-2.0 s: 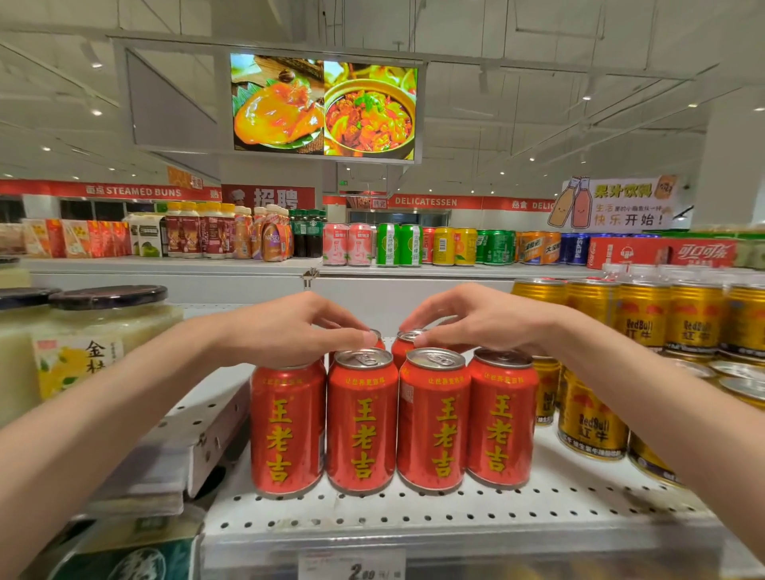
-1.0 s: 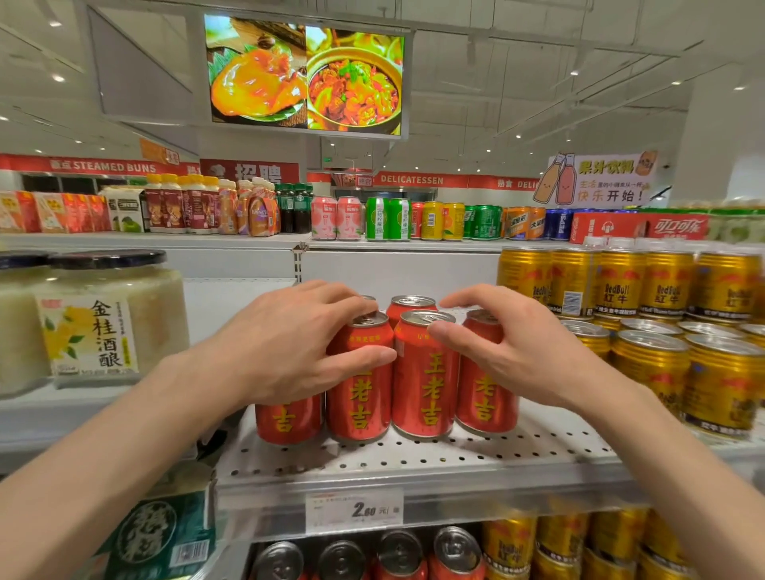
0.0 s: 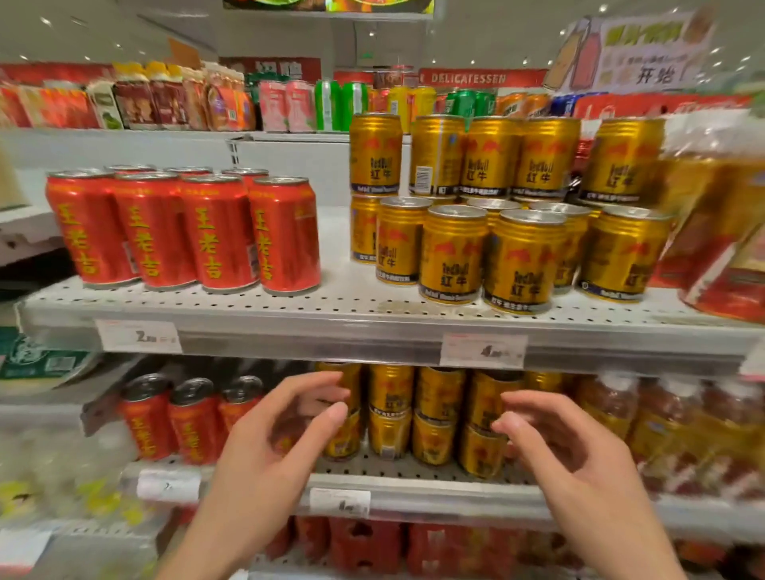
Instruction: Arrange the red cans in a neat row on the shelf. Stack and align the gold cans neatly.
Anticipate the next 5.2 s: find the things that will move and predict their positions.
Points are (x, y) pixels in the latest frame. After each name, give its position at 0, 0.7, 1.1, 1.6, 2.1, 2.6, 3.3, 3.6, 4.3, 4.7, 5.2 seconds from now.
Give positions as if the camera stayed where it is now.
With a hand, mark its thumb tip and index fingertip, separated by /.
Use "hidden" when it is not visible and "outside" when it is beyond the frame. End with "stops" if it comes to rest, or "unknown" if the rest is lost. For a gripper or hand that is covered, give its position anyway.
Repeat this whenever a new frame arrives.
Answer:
gold Red Bull can: (402, 239) (402, 239) (402, 239) (400, 240) (377, 250) stops
gold Red Bull can: (453, 254) (453, 254) (453, 254) (453, 254) (453, 254) (453, 254) (453, 251) (442, 154) (367, 159) stops
left hand: (346, 408)/(351, 386) (392, 349)/(401, 316) (422, 254)/(414, 194) (419, 232)/(404, 206) (404, 239)/(380, 205) (381, 229)/(355, 183) (360, 254)/(331, 169) (363, 252)/(332, 169) (353, 241)/(326, 159) (361, 247)/(334, 181) (387, 256)/(343, 185)
right hand: (511, 432)/(501, 404) (622, 381)/(619, 366) (581, 253)/(575, 228) (498, 227)/(486, 211) (497, 227)/(487, 211) (496, 225)/(488, 210) (438, 231)/(446, 196) (430, 115)/(447, 89) (360, 132)/(362, 105) (376, 175)/(403, 109) (377, 176)/(404, 131)

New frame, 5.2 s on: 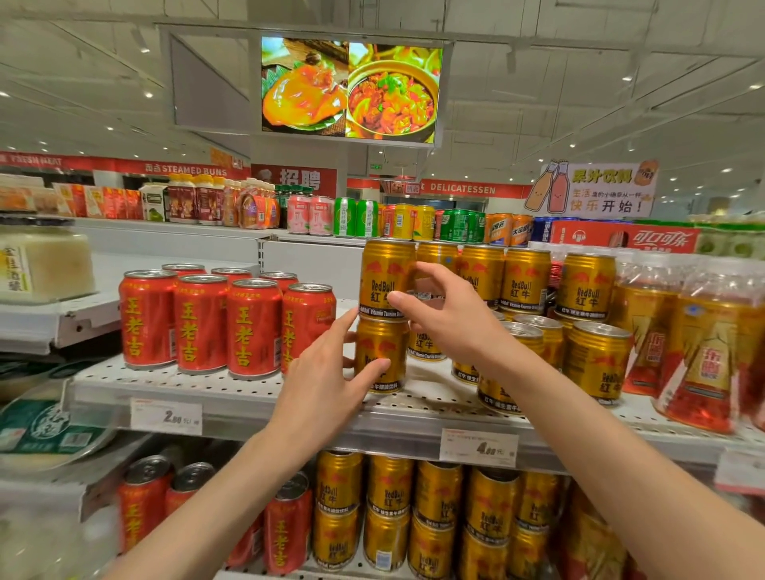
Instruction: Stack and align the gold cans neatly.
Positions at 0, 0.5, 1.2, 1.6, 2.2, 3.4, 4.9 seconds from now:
gold Red Bull can: (381, 352) (381, 353) (382, 354) (382, 353) (387, 347) (388, 350) (402, 350)
gold Red Bull can: (509, 371) (510, 368) (435, 356) stops
gold Red Bull can: (467, 362) (467, 362) hidden hidden (484, 346) (495, 361) (498, 363)
left hand: (394, 357)/(362, 296) (395, 358)/(364, 290) (383, 368)/(363, 295) (389, 369)/(362, 297) (444, 372)/(362, 276) (441, 372)/(359, 282) (558, 352)/(544, 299)
right hand: (389, 292)/(411, 257) (482, 347)/(482, 304) (419, 353)/(421, 313) (430, 344)/(422, 310) (475, 342)/(479, 320) (488, 340)/(503, 337) (596, 325)/(582, 305)

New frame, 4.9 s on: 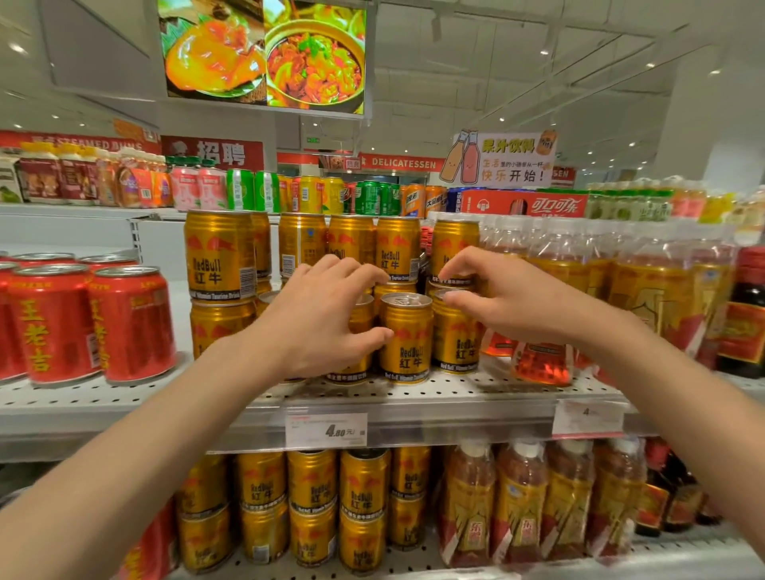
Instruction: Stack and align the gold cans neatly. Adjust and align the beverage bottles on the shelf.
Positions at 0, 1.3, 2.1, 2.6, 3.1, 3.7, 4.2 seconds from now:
left hand: (400, 324)/(395, 268) (260, 335)/(233, 289) (253, 343)/(205, 274) (236, 361)/(193, 296) (261, 528)/(258, 474) (450, 568)/(435, 530) (588, 532)/(568, 498)
right hand: (444, 292)/(437, 272) (408, 328)/(421, 288) (391, 342)/(414, 299) (408, 351)/(426, 301) (433, 537)/(433, 517) (597, 572)/(588, 559) (721, 552)/(710, 545)

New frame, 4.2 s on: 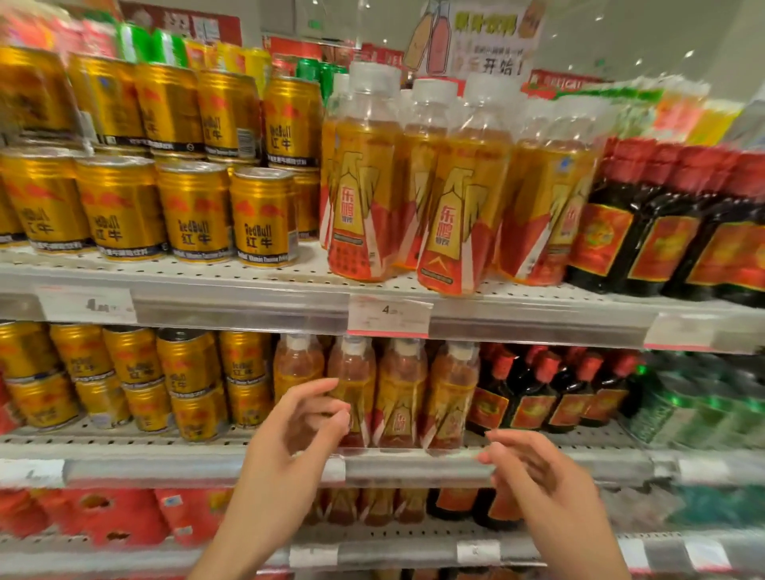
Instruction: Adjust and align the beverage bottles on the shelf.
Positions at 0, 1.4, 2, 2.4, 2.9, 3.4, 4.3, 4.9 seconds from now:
amber energy drink bottle: (363, 177) (349, 187) stops
amber energy drink bottle: (464, 191) (468, 205) (470, 202) (475, 198) (477, 199) (478, 197) (430, 197) (416, 190)
amber energy drink bottle: (420, 177) (420, 177) (420, 177) (420, 177) (420, 181) (414, 179) (395, 164) hidden
left hand: (344, 418)/(341, 388) (376, 131)/(354, 45) (379, 136)/(355, 47) (451, 87)/(435, 56) (450, 88)/(430, 91) (436, 87)/(429, 80) (359, 164)/(314, 106) (353, 177)/(311, 127)
right hand: (492, 448)/(485, 442) (452, 151)/(527, 74) (458, 154)/(534, 69) (467, 153)/(538, 66) (467, 155)/(540, 64) (469, 153)/(543, 63) (420, 183)/(484, 78) (407, 214)/(462, 144)

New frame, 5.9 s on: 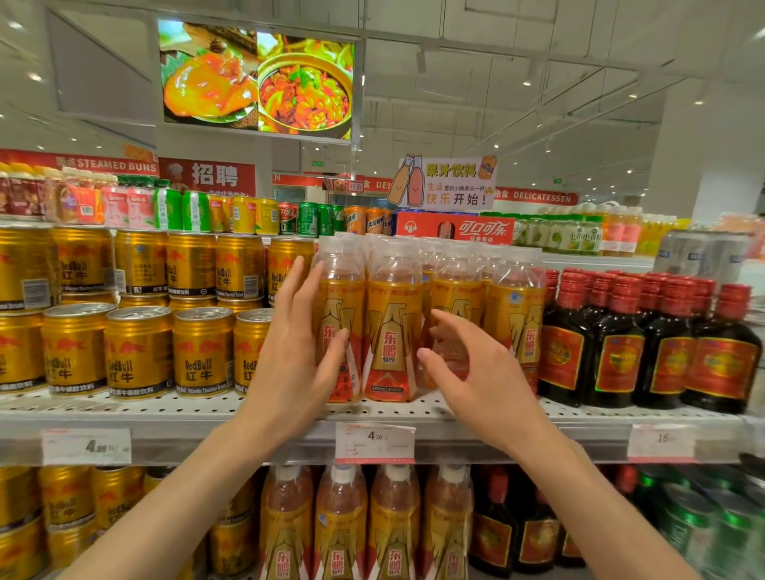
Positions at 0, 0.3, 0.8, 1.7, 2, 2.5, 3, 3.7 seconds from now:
amber energy drink bottle: (515, 321) (515, 321) (515, 321) (512, 325) (510, 322) (487, 326) (452, 325) (449, 323)
left hand: (349, 327)/(318, 257) (421, 284)/(412, 225) (429, 285)/(411, 234) (419, 285)/(403, 225) (402, 307)/(374, 239) (390, 326)/(350, 251) (374, 344)/(323, 263) (356, 335)/(308, 283)
right hand: (419, 349)/(430, 302) (471, 304)/(474, 268) (447, 311)/(449, 231) (481, 279)/(504, 214) (486, 284)/(508, 229) (466, 296)/(501, 227) (451, 346)/(480, 295) (449, 347)/(477, 303)

